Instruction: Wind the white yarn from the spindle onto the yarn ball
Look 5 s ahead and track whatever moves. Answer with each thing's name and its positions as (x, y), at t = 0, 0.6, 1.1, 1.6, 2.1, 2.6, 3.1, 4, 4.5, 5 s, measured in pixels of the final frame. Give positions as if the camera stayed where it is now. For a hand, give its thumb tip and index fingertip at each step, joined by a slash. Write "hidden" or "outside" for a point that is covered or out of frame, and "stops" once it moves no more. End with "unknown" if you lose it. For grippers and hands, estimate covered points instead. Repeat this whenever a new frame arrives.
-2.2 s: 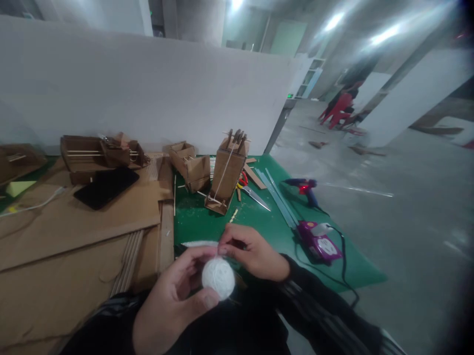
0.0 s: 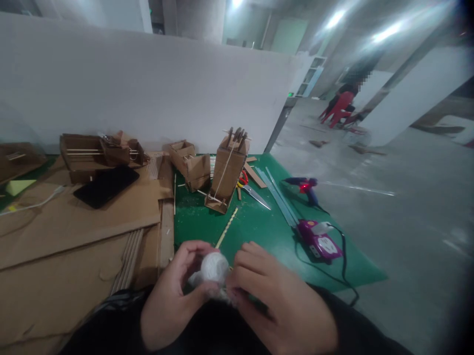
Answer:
white yarn ball: (215, 269) (213, 272) (212, 265) (213, 276) (207, 262) (217, 281) (205, 260) (215, 273) (212, 264) (216, 279)
left hand: (218, 279)/(215, 250) (215, 283)/(210, 249) (213, 273)/(218, 250) (213, 288)/(213, 256) (207, 267)/(206, 247) (216, 290)/(215, 263) (205, 266)/(203, 247) (215, 285)/(218, 255) (210, 272)/(208, 249) (214, 289)/(212, 255)
right hand: (235, 288)/(232, 301) (213, 248)/(213, 255) (231, 297)/(230, 312) (218, 243)/(218, 249) (225, 297)/(223, 308) (217, 260)/(221, 263) (220, 281)/(219, 287) (213, 244)/(214, 251) (226, 298)/(227, 312) (219, 255)/(215, 257)

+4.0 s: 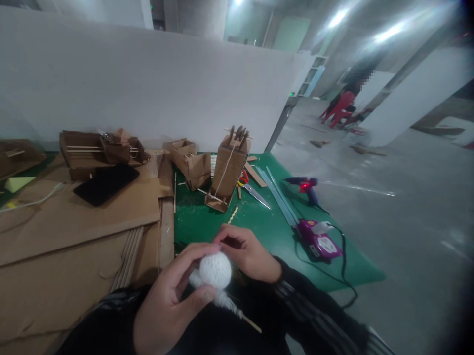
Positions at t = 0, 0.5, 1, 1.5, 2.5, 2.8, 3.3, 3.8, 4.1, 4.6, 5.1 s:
white yarn ball: (216, 271) (212, 262) (216, 277) (203, 258) (216, 279) (204, 259) (215, 275) (211, 280) (220, 296) (205, 268) (218, 287)
left hand: (216, 283)/(218, 253) (211, 270)/(208, 247) (215, 287)/(212, 253) (204, 264)/(205, 239) (208, 287)/(211, 261) (200, 262)/(200, 241) (214, 280)/(217, 257) (213, 286)/(219, 263) (216, 308)/(223, 274) (205, 274)/(209, 246) (222, 293)/(220, 275)
right hand: (213, 243)/(215, 249) (226, 297)/(228, 311) (220, 253)/(216, 255) (218, 276)/(217, 286) (214, 250)/(213, 255) (209, 275)/(214, 282) (237, 297)/(238, 316) (223, 282)/(217, 287) (220, 268)/(212, 270) (210, 270)/(211, 278) (224, 285)/(217, 294)

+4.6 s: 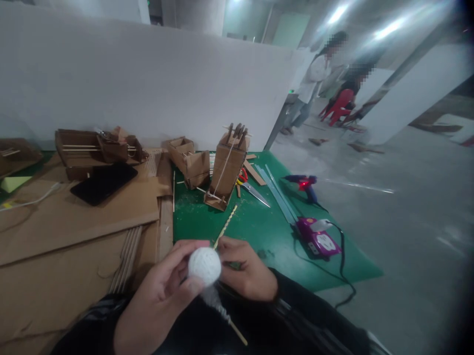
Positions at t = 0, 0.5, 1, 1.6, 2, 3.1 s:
white yarn ball: (204, 266) (217, 285) (207, 271) (209, 270) (217, 291) (213, 286)
left hand: (204, 272)/(208, 245) (221, 292)/(219, 273) (208, 281)/(207, 250) (212, 280)/(218, 254) (216, 311)/(215, 271) (218, 286)/(222, 260)
right hand: (209, 269)/(210, 277) (223, 283)/(216, 292) (211, 251)/(210, 257) (233, 292)/(230, 306) (214, 256)/(210, 257) (219, 284)/(216, 292)

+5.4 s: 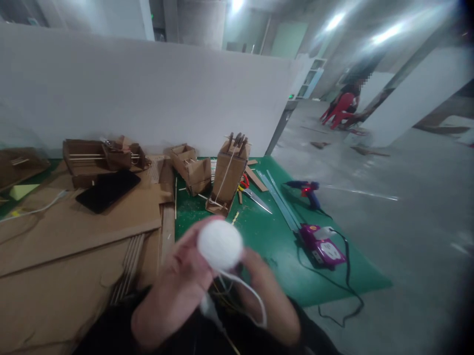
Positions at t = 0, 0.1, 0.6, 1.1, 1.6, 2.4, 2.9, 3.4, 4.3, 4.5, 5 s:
white yarn ball: (220, 245) (187, 219) (191, 229) (181, 224) (195, 232) (187, 245) (191, 264) (203, 267) (222, 284) (223, 284) (204, 255)
left hand: (201, 258)/(213, 227) (171, 226)/(179, 211) (178, 233)/(186, 218) (172, 227)/(174, 216) (196, 238)/(190, 220) (170, 232)/(189, 231) (177, 254)/(204, 247) (188, 278)/(197, 244) (217, 294)/(224, 261) (216, 297)/(219, 257) (201, 260)/(204, 241)

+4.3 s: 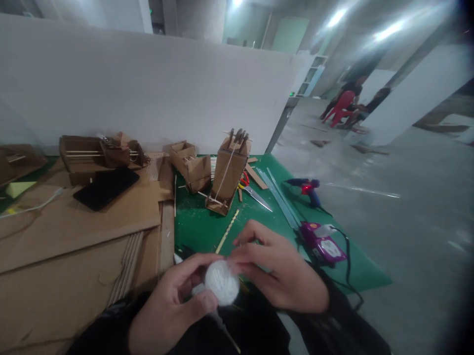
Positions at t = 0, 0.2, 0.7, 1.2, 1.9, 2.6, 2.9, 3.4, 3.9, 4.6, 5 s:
white yarn ball: (221, 282) (223, 282) (204, 253) (217, 279) (204, 258) (217, 283) (211, 279) (205, 264) (199, 256) (209, 266) (214, 282)
left hand: (217, 292)/(224, 259) (216, 295)/(219, 255) (200, 257)/(204, 238) (218, 280)/(219, 263) (200, 255)/(209, 245) (218, 282)/(220, 266) (213, 287)/(209, 261) (206, 267)/(209, 243) (198, 256)/(203, 237) (212, 272)/(208, 255) (216, 300)/(211, 263)
right hand: (235, 262)/(229, 269) (222, 250)/(221, 259) (211, 268)/(214, 279) (224, 271)/(222, 283) (218, 275)/(218, 286) (220, 265)/(216, 268) (209, 250)/(211, 254) (205, 267)/(211, 275) (213, 288)/(210, 296) (230, 299)/(221, 313) (212, 249)/(209, 255)

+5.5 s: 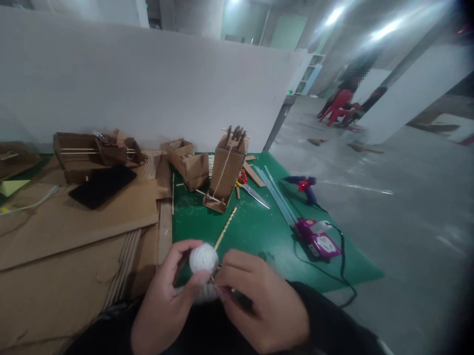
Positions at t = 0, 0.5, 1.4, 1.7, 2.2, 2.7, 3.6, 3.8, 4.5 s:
white yarn ball: (204, 260) (210, 277) (209, 275) (206, 278) (199, 255) (209, 282) (201, 264) (204, 273) (195, 261)
left hand: (203, 265)/(200, 246) (208, 286)/(206, 256) (208, 279)/(212, 255) (200, 283)/(200, 250) (195, 260)/(192, 242) (203, 288)/(202, 255) (200, 266)/(202, 249) (204, 275)/(209, 253) (194, 263)/(190, 250)
right hand: (224, 293)/(220, 305) (214, 252)/(209, 257) (225, 276)/(221, 287) (210, 247)/(210, 253) (214, 285)/(215, 296) (211, 254)/(213, 260) (232, 292)/(226, 302) (225, 275)/(219, 288) (207, 269)/(210, 277)

